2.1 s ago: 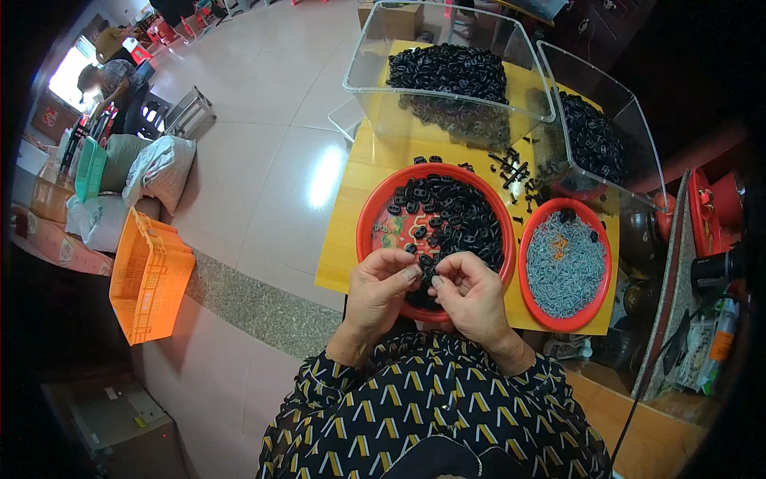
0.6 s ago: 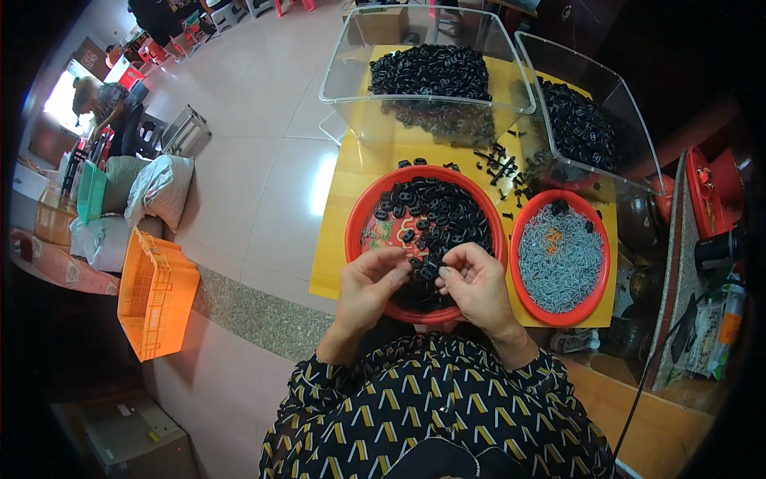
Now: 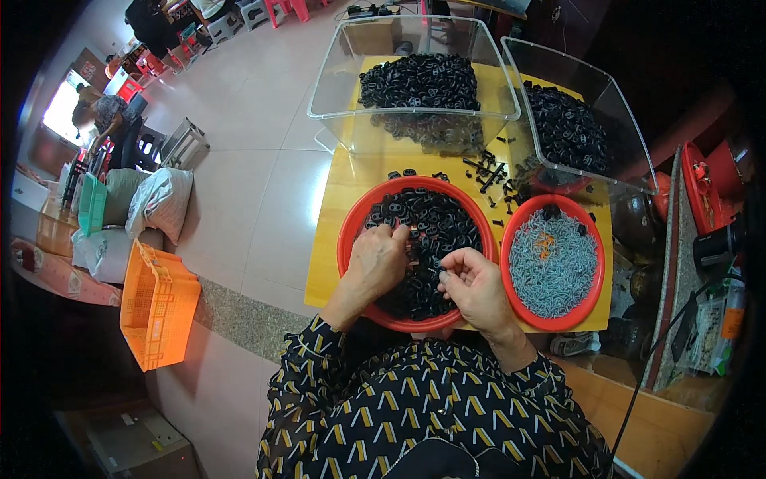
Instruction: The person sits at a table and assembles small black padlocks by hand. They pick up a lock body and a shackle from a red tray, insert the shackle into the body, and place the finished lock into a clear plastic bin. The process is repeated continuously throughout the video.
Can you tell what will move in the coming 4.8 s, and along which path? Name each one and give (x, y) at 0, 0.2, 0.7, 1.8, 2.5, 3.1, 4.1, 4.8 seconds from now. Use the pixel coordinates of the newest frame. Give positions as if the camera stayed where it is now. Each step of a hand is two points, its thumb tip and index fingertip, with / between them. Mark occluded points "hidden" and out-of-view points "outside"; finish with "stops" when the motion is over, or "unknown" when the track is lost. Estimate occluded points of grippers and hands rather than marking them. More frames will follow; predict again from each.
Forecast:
black plastic lock insert: (442, 271) (441, 273) (430, 283) (431, 282) (426, 284) (423, 285) (425, 288) (427, 293)
black oval lock body: hidden (398, 245) (416, 282) (411, 280) (418, 287) (417, 287) (420, 289) (421, 294)
small metal spring: (434, 269) (434, 272) (423, 283) (424, 281) hidden hidden hidden hidden
left hand: (398, 246)/(403, 235) (396, 254)/(398, 240) (412, 285)/(417, 282) (408, 288)/(411, 267) (416, 294)/(421, 273) (412, 290)/(418, 271) (418, 293)/(423, 277) (416, 299)/(421, 281)
right hand: (442, 274)/(442, 266) (442, 277)/(440, 267) (432, 285)/(430, 275) (432, 283)/(433, 275) (429, 286)/(428, 278) (427, 285)/(425, 279) (427, 285)/(427, 278) (432, 292)/(429, 287)

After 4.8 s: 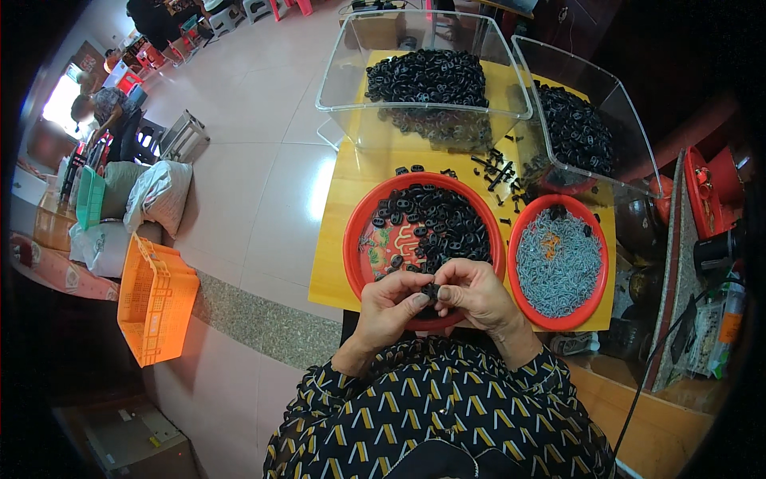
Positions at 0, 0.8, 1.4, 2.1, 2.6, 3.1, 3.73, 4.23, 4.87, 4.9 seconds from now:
left hand: (424, 297)/(429, 278) (428, 295)/(433, 277) (417, 291)/(420, 268) (420, 293)/(423, 270) (424, 295)/(427, 271) (361, 264)/(365, 251) (380, 255)/(374, 247) (387, 247)/(379, 236) (387, 254)/(387, 241) (386, 254)/(387, 242)
right hand: (441, 290)/(438, 285) (436, 285)/(435, 282) (440, 280)/(433, 281) (435, 278)/(429, 281) (431, 289)/(434, 290) (498, 217)/(493, 206) (421, 254)/(415, 246) (426, 255)/(422, 245) (440, 264)/(443, 258) (439, 264)/(442, 258)

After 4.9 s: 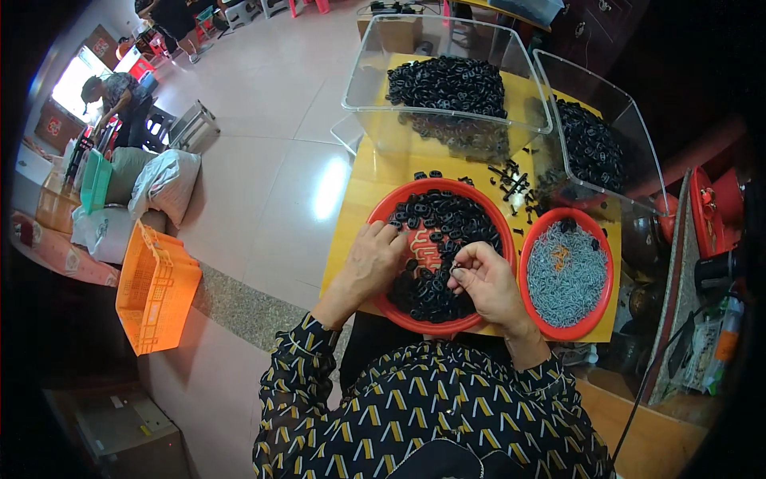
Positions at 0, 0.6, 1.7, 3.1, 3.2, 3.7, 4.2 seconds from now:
black plastic lock insert: (458, 267) (435, 282) (435, 290) (459, 279) (467, 273) (460, 277) (448, 274)
small metal spring: hidden (415, 275) (430, 288) (450, 277) (460, 271) (453, 276) hidden
left hand: (401, 257)/(402, 245) (411, 277)/(413, 267) (419, 288)/(419, 273) (405, 272)/(407, 258) (399, 266)/(403, 254) (412, 262)/(413, 257) (427, 284)/(432, 272)
right hand: (454, 270)/(457, 263) (438, 283)/(436, 276) (438, 291)/(440, 283) (458, 283)/(460, 275) (465, 278)/(467, 270) (459, 279)/(457, 274) (454, 272)/(450, 269)

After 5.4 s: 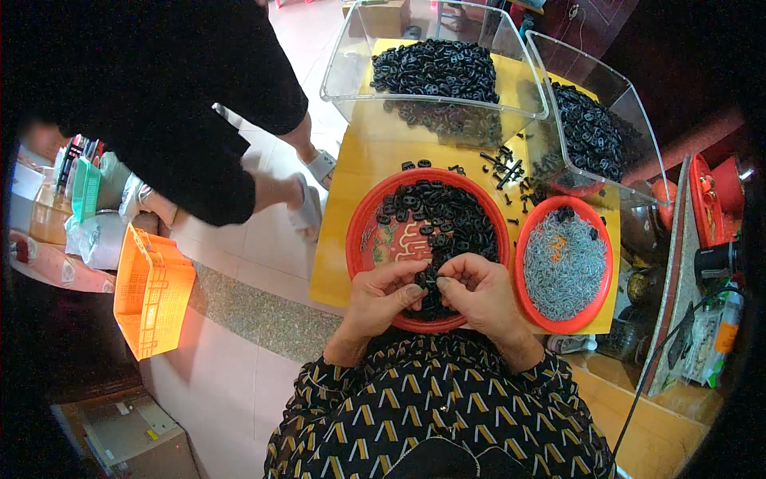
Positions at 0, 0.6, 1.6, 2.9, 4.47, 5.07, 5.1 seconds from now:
left hand: (419, 289)/(422, 264) (427, 294)/(430, 268) (429, 289)/(432, 270) (386, 276)/(380, 258) (397, 264)/(401, 255) stops
right hand: (440, 281)/(441, 277) (438, 284)/(439, 281) (433, 282)/(431, 277) (450, 231)/(456, 226) (413, 267)/(410, 264) (406, 261)/(405, 265) (406, 261)/(405, 265)

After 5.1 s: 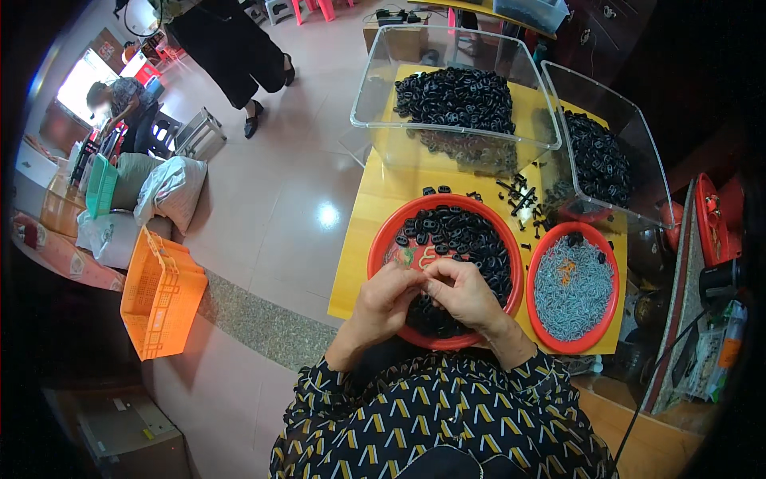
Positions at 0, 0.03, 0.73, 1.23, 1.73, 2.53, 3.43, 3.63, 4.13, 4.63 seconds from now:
small metal spring: hidden hidden (417, 279) (414, 280) (414, 278) (433, 290) (441, 300) (441, 299) (442, 299) hidden
left hand: (416, 288)/(421, 278) (415, 288)/(421, 279) (412, 278)/(410, 264) (409, 282)/(409, 270) (406, 280)/(404, 265) (425, 294)/(427, 274) (434, 298)/(432, 279) (435, 299)/(433, 279) (438, 300)/(437, 282) (441, 300)/(445, 285)
right hand: (425, 281)/(424, 285) (425, 281)/(424, 285) (424, 279)/(425, 281) (417, 279)/(418, 285) (421, 274)/(419, 277) (448, 293)/(444, 282) (450, 303)/(448, 296) stops

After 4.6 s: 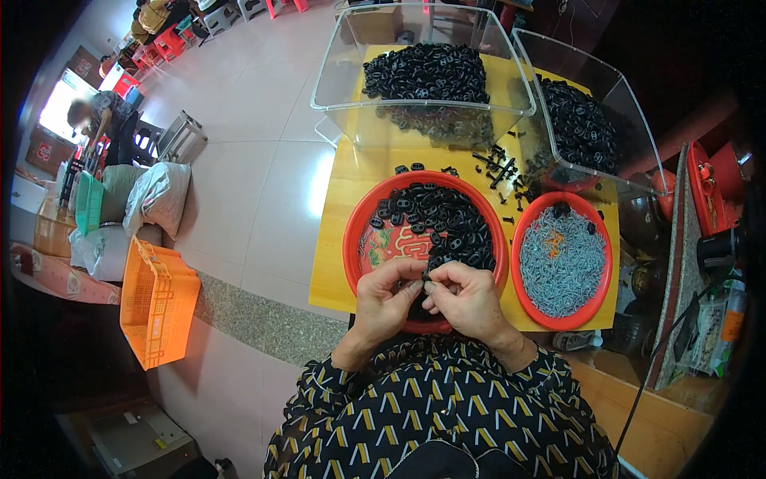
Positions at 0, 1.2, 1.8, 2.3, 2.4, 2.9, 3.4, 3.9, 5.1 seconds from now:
black plastic lock insert: (426, 280) (454, 266) (455, 267) (458, 267) (454, 263) (435, 264) (430, 269) (436, 267) (428, 276)
small metal spring: hidden (448, 265) (448, 266) (452, 266) hidden hidden hidden (429, 267) hidden
black oval lock body: hidden hidden hidden (415, 229) (413, 247) (422, 272) (414, 274) (412, 272) (420, 277)
left hand: (420, 282)/(423, 266) (399, 231)/(403, 217) (411, 228)/(417, 217) (410, 229)/(408, 223) (414, 252)/(412, 245) (420, 281)/(421, 263) (413, 276)/(412, 264) (408, 279)/(406, 260) (421, 285)/(421, 266)
right hand: (429, 284)/(427, 280) (455, 271)/(452, 264) (455, 271)/(451, 261) (459, 271)/(455, 265) (458, 265)/(454, 259) (440, 265)/(434, 260) (433, 270)/(430, 266) (438, 267)/(437, 267) (429, 275)/(428, 274)

